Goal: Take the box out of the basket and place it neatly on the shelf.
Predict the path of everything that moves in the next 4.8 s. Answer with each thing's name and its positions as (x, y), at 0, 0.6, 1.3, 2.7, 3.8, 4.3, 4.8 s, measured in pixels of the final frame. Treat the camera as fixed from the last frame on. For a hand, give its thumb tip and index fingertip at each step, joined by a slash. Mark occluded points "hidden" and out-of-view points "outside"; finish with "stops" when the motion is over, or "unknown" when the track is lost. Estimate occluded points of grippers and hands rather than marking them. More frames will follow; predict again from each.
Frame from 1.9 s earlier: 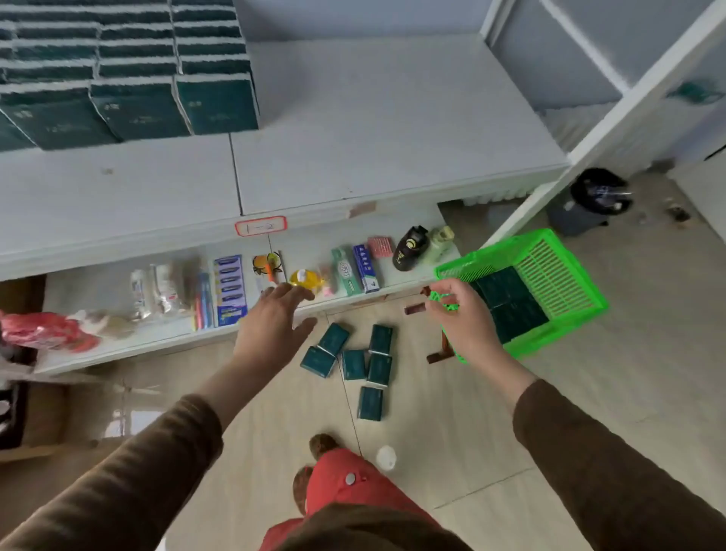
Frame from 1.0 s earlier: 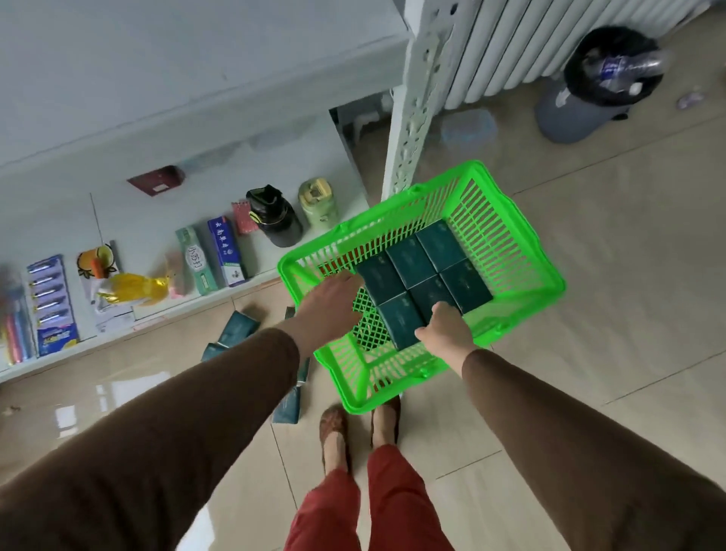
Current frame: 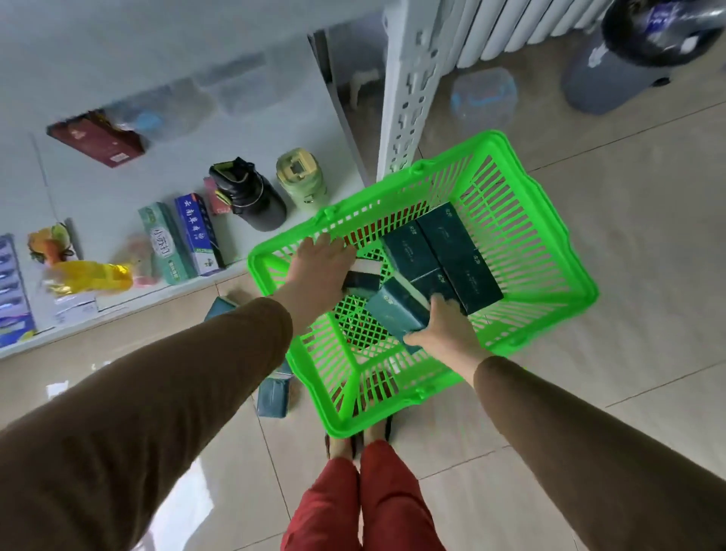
dark green tissue pack: (361, 276) outside hidden outside stops
dark green tissue pack: (399, 309) hidden hidden outside stops
dark green tissue pack: (410, 250) (410, 250) (410, 250) (410, 250) (410, 250) (403, 260) (397, 270)
dark green tissue pack: (437, 289) (437, 289) (437, 289) (437, 289) (437, 289) (428, 298) (421, 302)
left hand: (347, 287)/(348, 254) outside unknown

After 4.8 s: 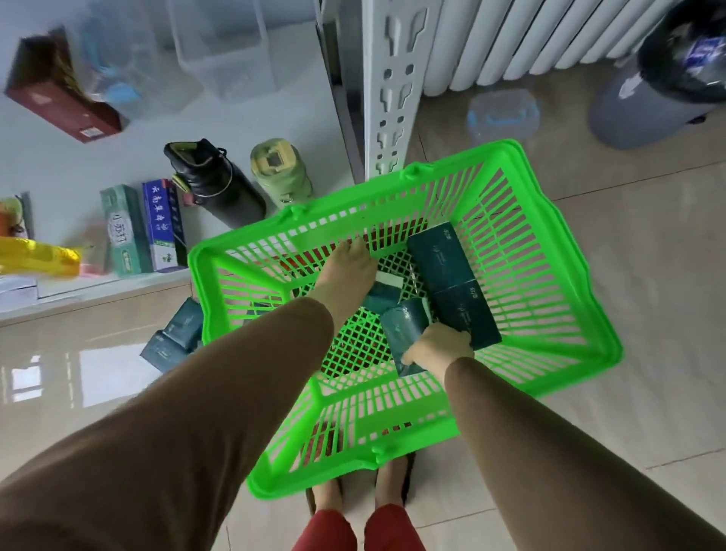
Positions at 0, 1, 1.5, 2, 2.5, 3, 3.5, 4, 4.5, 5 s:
dark green tissue pack: (382, 291) hidden hidden outside outside outside stops
dark green tissue pack: (406, 331) hidden hidden outside outside stops
dark green tissue pack: (440, 257) (440, 257) (440, 257) (440, 257) (440, 257) (440, 257) (440, 257) (440, 257) (448, 261) (407, 278)
dark green tissue pack: (467, 314) (467, 314) (467, 314) (467, 314) (467, 314) (467, 314) (467, 314) (467, 314) (459, 320) (447, 319)

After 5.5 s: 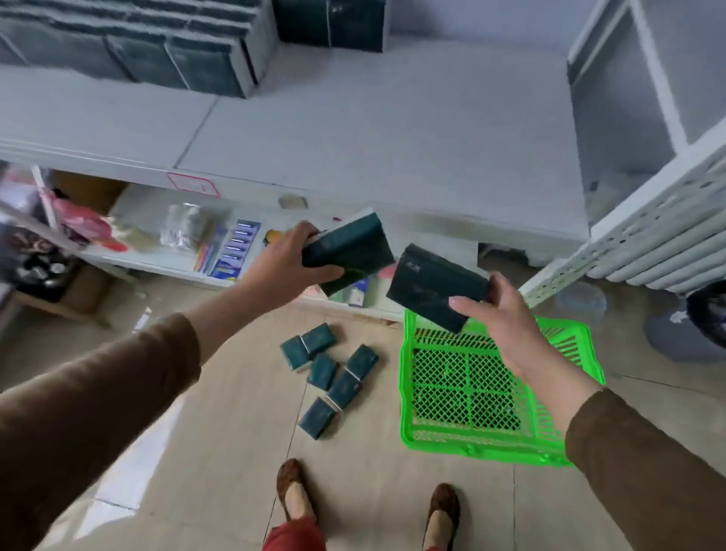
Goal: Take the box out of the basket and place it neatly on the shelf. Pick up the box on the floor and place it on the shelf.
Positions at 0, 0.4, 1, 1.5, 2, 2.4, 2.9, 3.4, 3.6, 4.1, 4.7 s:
dark green tissue pack: (349, 252) (273, 123) (309, 27) (305, 32) (301, 25) stops
dark green tissue pack: (438, 287) (361, 145) (385, 40) (359, 40) stops
dark green tissue pack: (316, 418) (316, 418) (316, 418) (316, 418) (316, 418) (316, 418) (316, 418) (316, 418) (323, 420) (302, 438) (217, 354)
dark green tissue pack: (343, 390) (343, 390) (343, 390) (343, 390) (343, 390) (343, 390) (343, 390) (343, 390) (346, 389) (345, 392) (276, 345)
left hand: (338, 270)/(320, 245) (249, 140)/(240, 102) (290, 34)/(287, 1) (284, 31)/(282, 2) (271, 34)/(271, 5) (249, 203)/(249, 178) (260, 395)/(264, 380) (304, 423)/(313, 403) (311, 423)/(330, 405) (298, 436)/(300, 414) (198, 371)/(207, 350)
right hand: (447, 306)/(462, 283) (372, 167)/(396, 152) (395, 65)/(413, 53) (370, 56)/(382, 48) (360, 68)/(374, 59) (320, 199)/(318, 186) (332, 403)/(333, 396) (337, 407)/(351, 413) (336, 396)/(355, 409) (336, 403)/(347, 407) (285, 360)/(303, 351)

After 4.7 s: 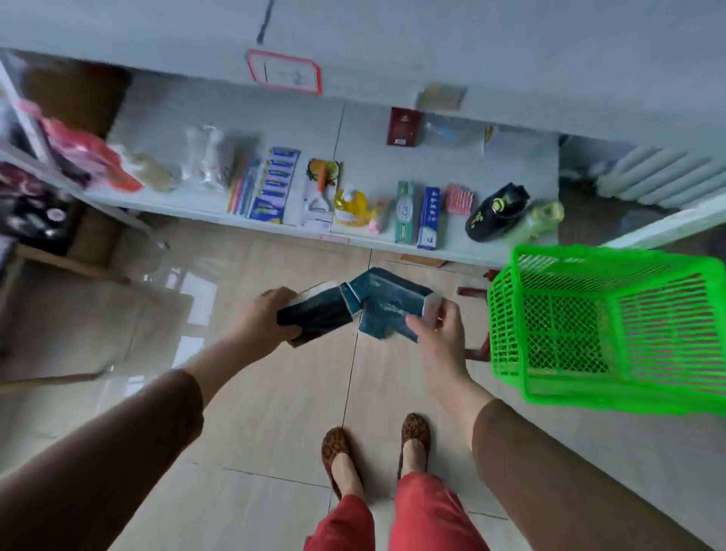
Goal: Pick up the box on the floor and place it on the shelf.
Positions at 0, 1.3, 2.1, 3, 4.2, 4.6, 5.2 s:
dark green tissue pack: (316, 314) outside outside stops
dark green tissue pack: (397, 301) outside outside stops
dark green tissue pack: (344, 303) (344, 303) (344, 303) (344, 303) (331, 351) (296, 278) outside
dark green tissue pack: (373, 325) (373, 325) (373, 325) (373, 325) (381, 349) (374, 277) outside
left hand: (294, 335)/(297, 309) outside outside (331, 345)/(333, 329) (326, 359)/(318, 345) (286, 293)/(274, 275) outside
right hand: (406, 318)/(423, 306) outside outside (392, 341)/(393, 329) (381, 354)/(394, 347) (376, 289)/(399, 274) outside

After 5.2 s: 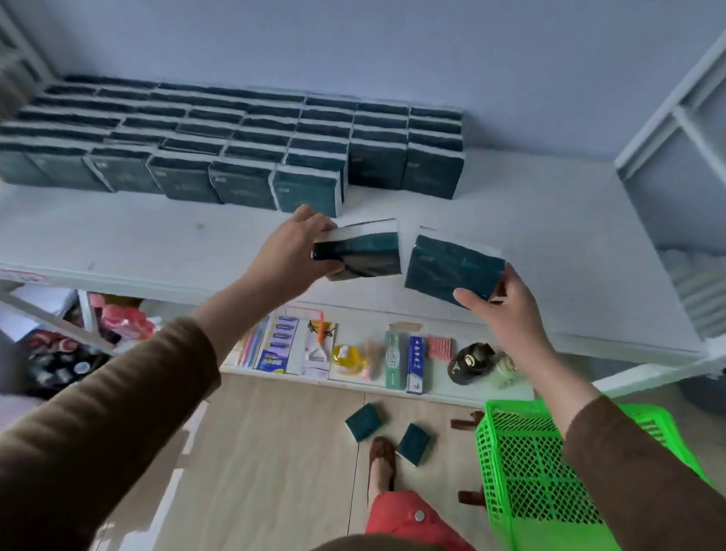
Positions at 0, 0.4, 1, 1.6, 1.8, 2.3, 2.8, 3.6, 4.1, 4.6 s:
dark green tissue pack: (360, 250) (391, 181) (372, 183) stops
dark green tissue pack: (454, 268) (456, 211) (429, 190) stops
dark green tissue pack: (363, 421) (363, 421) (363, 421) (363, 421) (363, 421) (363, 421) (363, 421) (357, 460) (355, 467) (301, 488)
dark green tissue pack: (414, 443) (414, 443) (414, 443) (414, 443) (414, 443) (414, 443) (414, 443) (414, 443) (395, 446) (383, 464)
left hand: (340, 265)/(334, 233) (372, 182)/(375, 157) (356, 184)/(355, 154) (365, 208)/(361, 178) (358, 248)/(354, 219) (318, 449)/(322, 424) (339, 459)/(335, 445) (351, 475)/(342, 461) (352, 479)/(344, 468) (296, 511)/(285, 494)
right hand: (457, 291)/(474, 271) (460, 229)/(475, 214) (430, 199)/(455, 189) (436, 226)/(455, 201) (422, 261)/(432, 240) (388, 438)/(389, 426) (403, 466)/(412, 461) (398, 463)/(405, 468) (381, 456)/(391, 459) (384, 481)/(408, 466)

